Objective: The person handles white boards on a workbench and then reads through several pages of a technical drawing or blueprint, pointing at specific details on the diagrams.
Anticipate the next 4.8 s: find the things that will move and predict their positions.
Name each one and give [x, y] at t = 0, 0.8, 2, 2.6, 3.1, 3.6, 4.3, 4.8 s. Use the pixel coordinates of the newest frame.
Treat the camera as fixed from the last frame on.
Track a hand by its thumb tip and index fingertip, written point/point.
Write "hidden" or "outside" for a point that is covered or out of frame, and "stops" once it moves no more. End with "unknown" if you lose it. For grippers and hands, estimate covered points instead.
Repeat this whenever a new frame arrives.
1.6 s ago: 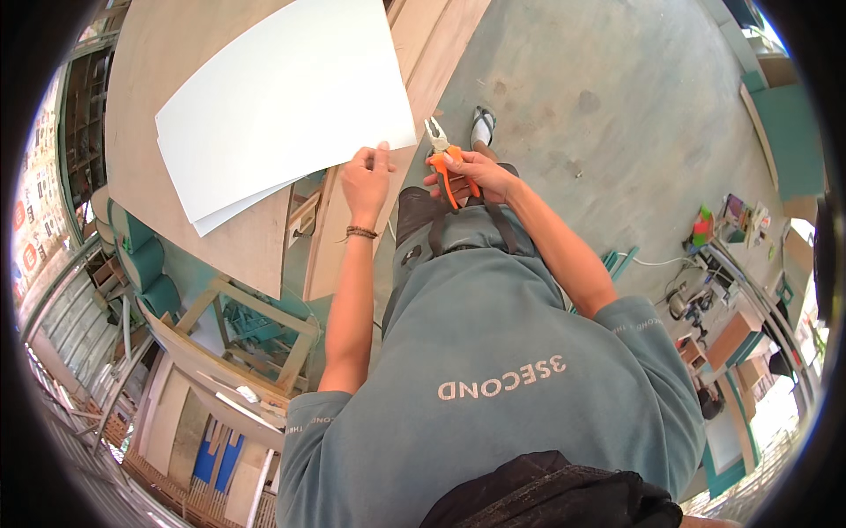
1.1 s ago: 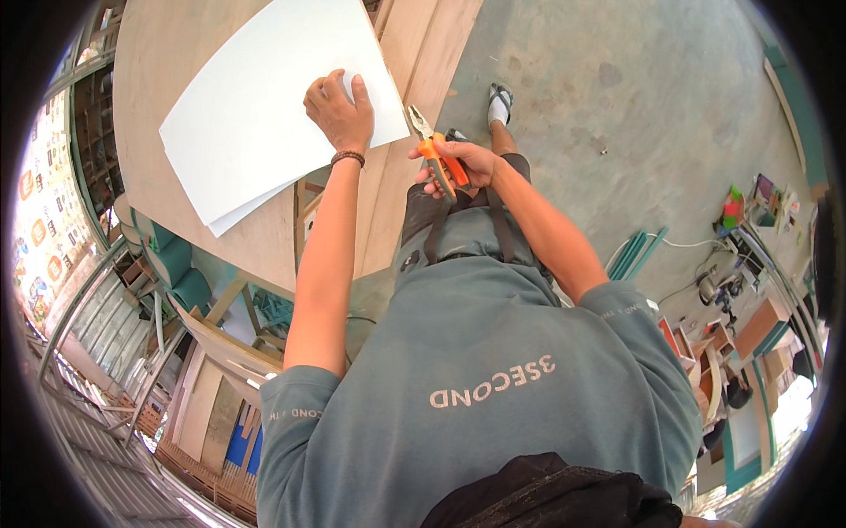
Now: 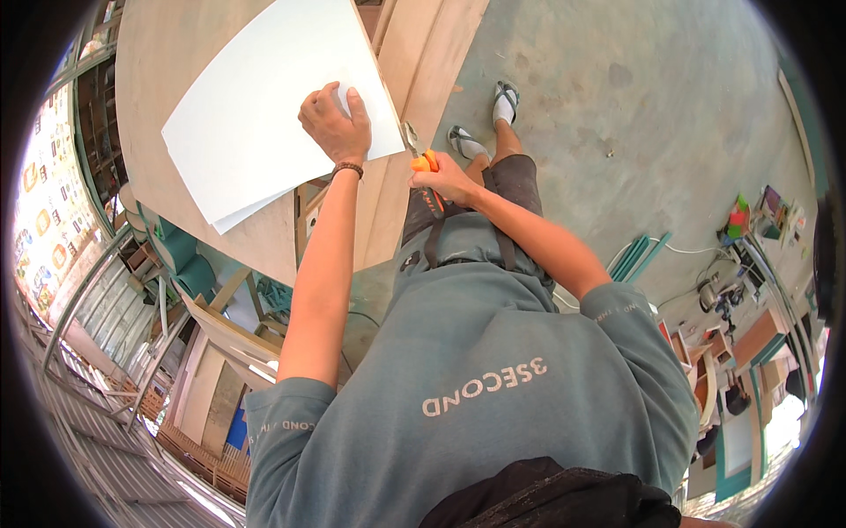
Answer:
orange-handled pliers: [422, 160] [431, 152] [432, 138] [432, 125] [439, 131] [583, 104] [425, 184] [427, 182]
white rectangular board: [280, 112] [274, 116] [276, 113] [280, 110] [288, 112] [290, 112] [288, 127] [288, 130]
left hand: [354, 92]/[338, 85] [358, 88]/[340, 82] [383, 88]/[341, 66] [345, 90]/[308, 80] [265, 143]/[252, 175] [264, 151]/[245, 175] stops
right hand: [407, 181]/[413, 173] [420, 173]/[426, 145] [439, 159]/[432, 132] [442, 146]/[434, 126] [446, 153]/[439, 132] [582, 118]/[574, 87] [409, 193]/[415, 161] [418, 196]/[420, 174]

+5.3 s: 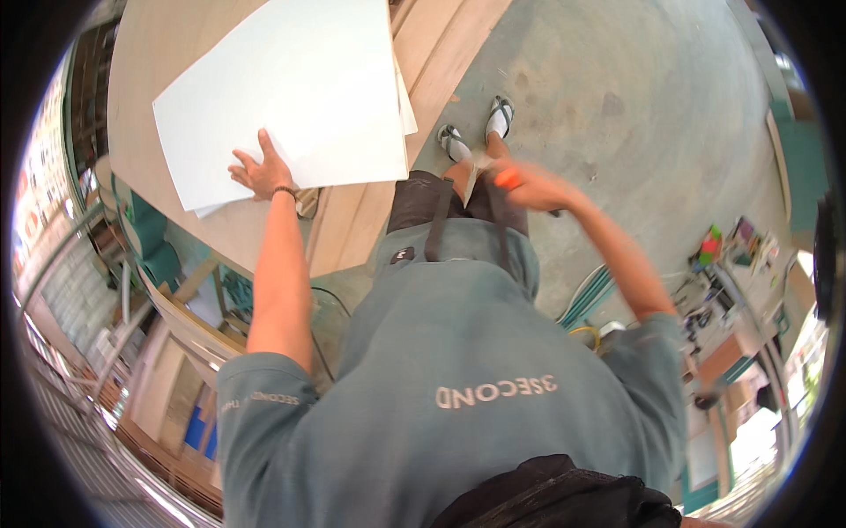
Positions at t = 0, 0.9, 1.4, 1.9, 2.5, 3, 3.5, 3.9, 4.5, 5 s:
orange-handled pliers: [505, 177] [416, 76] [414, 80] [417, 82] [570, 28] [419, 88] [417, 80] [464, 77] [458, 41] [400, 3]
white rectangular board: [288, 99] [279, 86] [277, 83] [278, 80] [278, 81] [280, 82] [276, 85] stops
left hand: [264, 127]/[234, 151] [278, 117]/[250, 126] [319, 57]/[280, 66] [323, 60]/[280, 66] [321, 61]/[279, 68] [322, 60]/[278, 67] [323, 55]/[279, 64] [325, 56]/[280, 62] [305, 37]/[269, 57] [311, 37]/[271, 56]
right hand: [508, 191]/[494, 175] [406, 94]/[408, 78] [402, 97]/[402, 81] [407, 96]/[410, 82] [564, 41]/[554, 25] [412, 102]/[411, 83] [411, 92]/[411, 71] [472, 73]/[458, 55] [452, 59]/[448, 45] [394, 25]/outside

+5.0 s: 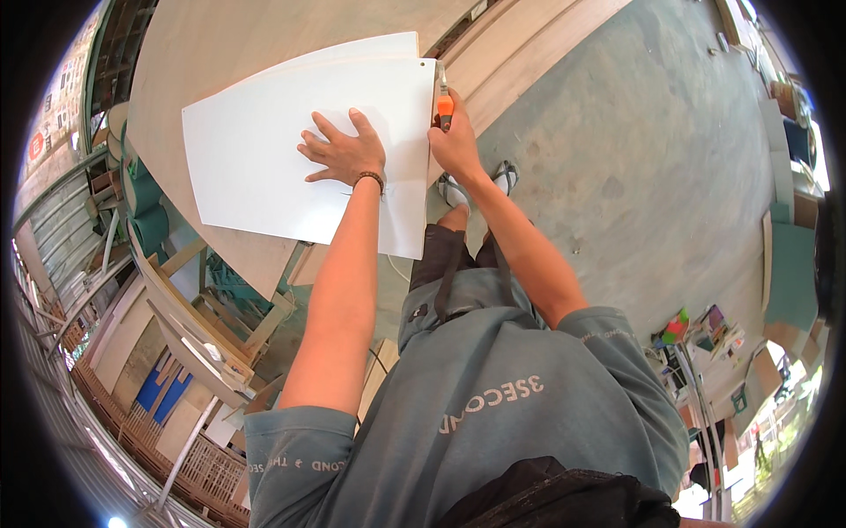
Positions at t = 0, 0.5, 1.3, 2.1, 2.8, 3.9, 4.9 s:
orange-handled pliers: [444, 103] [449, 101] [455, 107] [445, 94] [443, 95] [455, 203] [472, 194]
white rectangular board: [309, 153] [308, 152] [308, 151] hidden [309, 157] [285, 161] [283, 153]
right hand: [434, 128]/[444, 91] [438, 128]/[446, 91] [446, 133]/[452, 94] [433, 118]/[446, 78] [437, 118]/[447, 82] [435, 215]/[444, 206] [448, 197]/[460, 194]

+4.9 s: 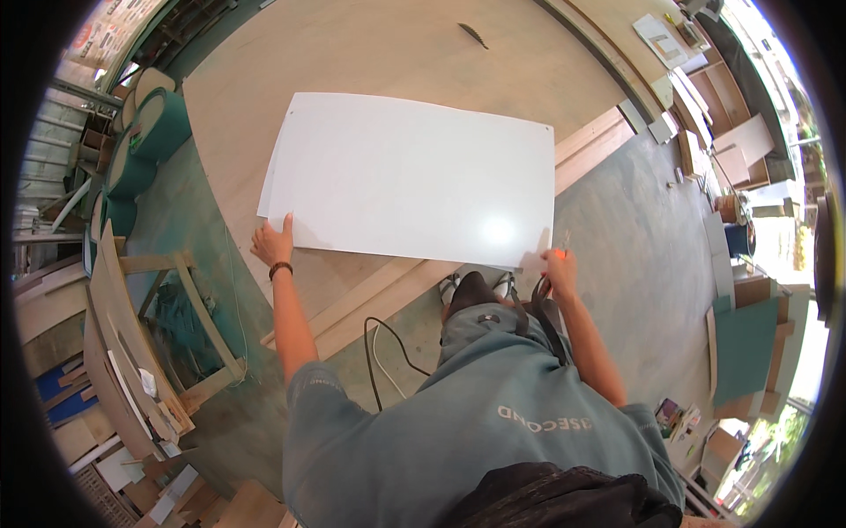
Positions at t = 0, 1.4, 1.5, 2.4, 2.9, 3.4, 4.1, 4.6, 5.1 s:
orange-handled pliers: [562, 253] [546, 191] [574, 192] [592, 281] [568, 250] [569, 246] [573, 248] [580, 250] [566, 250]
white rectangular board: [415, 177] [464, 212] [461, 204] [505, 203] [477, 199] [479, 196] stops
left hand: [291, 216]/[268, 225] [519, 317]/[515, 320] [537, 302]/[534, 306] [575, 234]/[570, 233] [514, 199]/[505, 179] stops
right hand: [545, 253]/[549, 255] [540, 193]/[537, 192] [564, 200]/[561, 197] [583, 285]/[583, 283] [560, 252]/[560, 245] [561, 251]/[571, 240] [571, 254]/[573, 240] [583, 264]/[582, 240] [561, 255]/[569, 240]

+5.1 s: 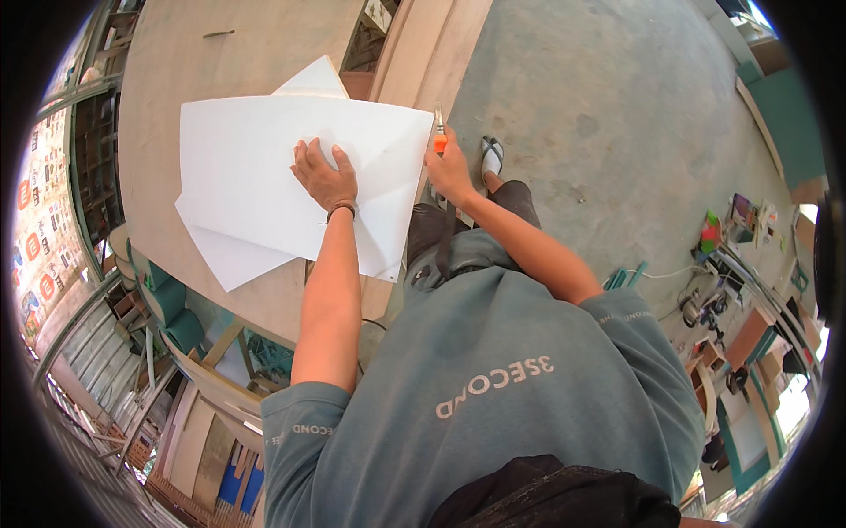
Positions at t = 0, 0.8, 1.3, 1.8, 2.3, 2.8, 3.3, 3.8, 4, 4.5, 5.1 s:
orange-handled pliers: [440, 140] [445, 131] [446, 139] [457, 137] [428, 129] [438, 132] [448, 133] [433, 125] [442, 134] [451, 202] [430, 203]
left hand: [336, 148]/[315, 139] [336, 147]/[314, 139] [348, 141]/[322, 131] [423, 101]/[408, 108] [416, 94]/[406, 113] [417, 93]/[405, 110] [419, 92]/[407, 108] [415, 92]/[403, 108] [416, 89]/[402, 104] [424, 77]/[402, 76] [298, 189]/[276, 185]
right hand: [432, 153]/[442, 123] [437, 148]/[436, 120] [435, 150]/[426, 139] [450, 156]/[460, 130] [421, 147]/[433, 122] [425, 147]/[425, 136] [449, 142]/[441, 135] [417, 143]/[421, 134] [441, 132]/[431, 131] [443, 216]/[444, 206] [420, 223]/[439, 190]

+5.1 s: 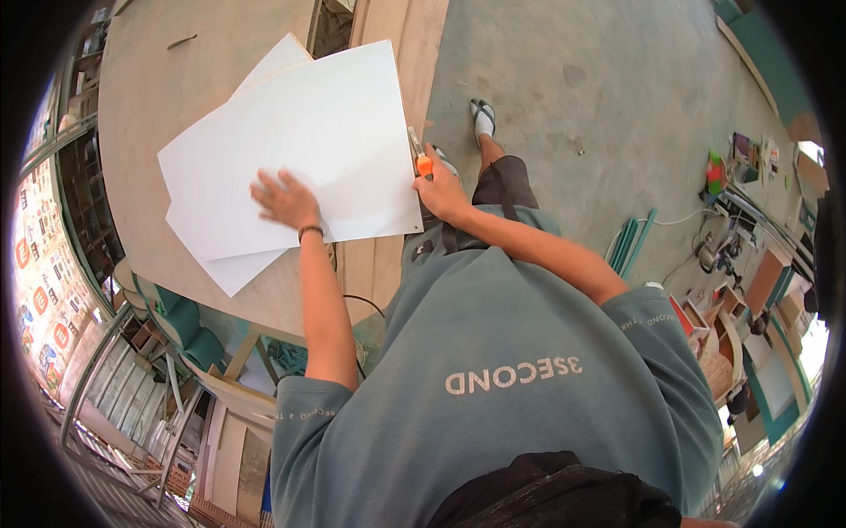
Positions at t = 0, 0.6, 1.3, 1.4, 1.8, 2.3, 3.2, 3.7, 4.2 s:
orange-handled pliers: [423, 161] [425, 161] [496, 138] [462, 156] [427, 167] [427, 163] [457, 208] [430, 224] [431, 229]
white rectangular board: [293, 156] [293, 159] [291, 168] [291, 166] [294, 160] [295, 160] [287, 166] [290, 176] [293, 177]
left hand: [282, 172]/[259, 173] [270, 199]/[249, 210] [268, 205]/[247, 212] unknown
right hand: [415, 183]/[431, 148] [416, 181]/[421, 162] [495, 154]/[488, 131] [464, 171]/[456, 149] [421, 184]/[420, 159] [419, 183]/[422, 161] [457, 226]/[448, 209] [421, 244]/[422, 214] [420, 245]/[422, 218]

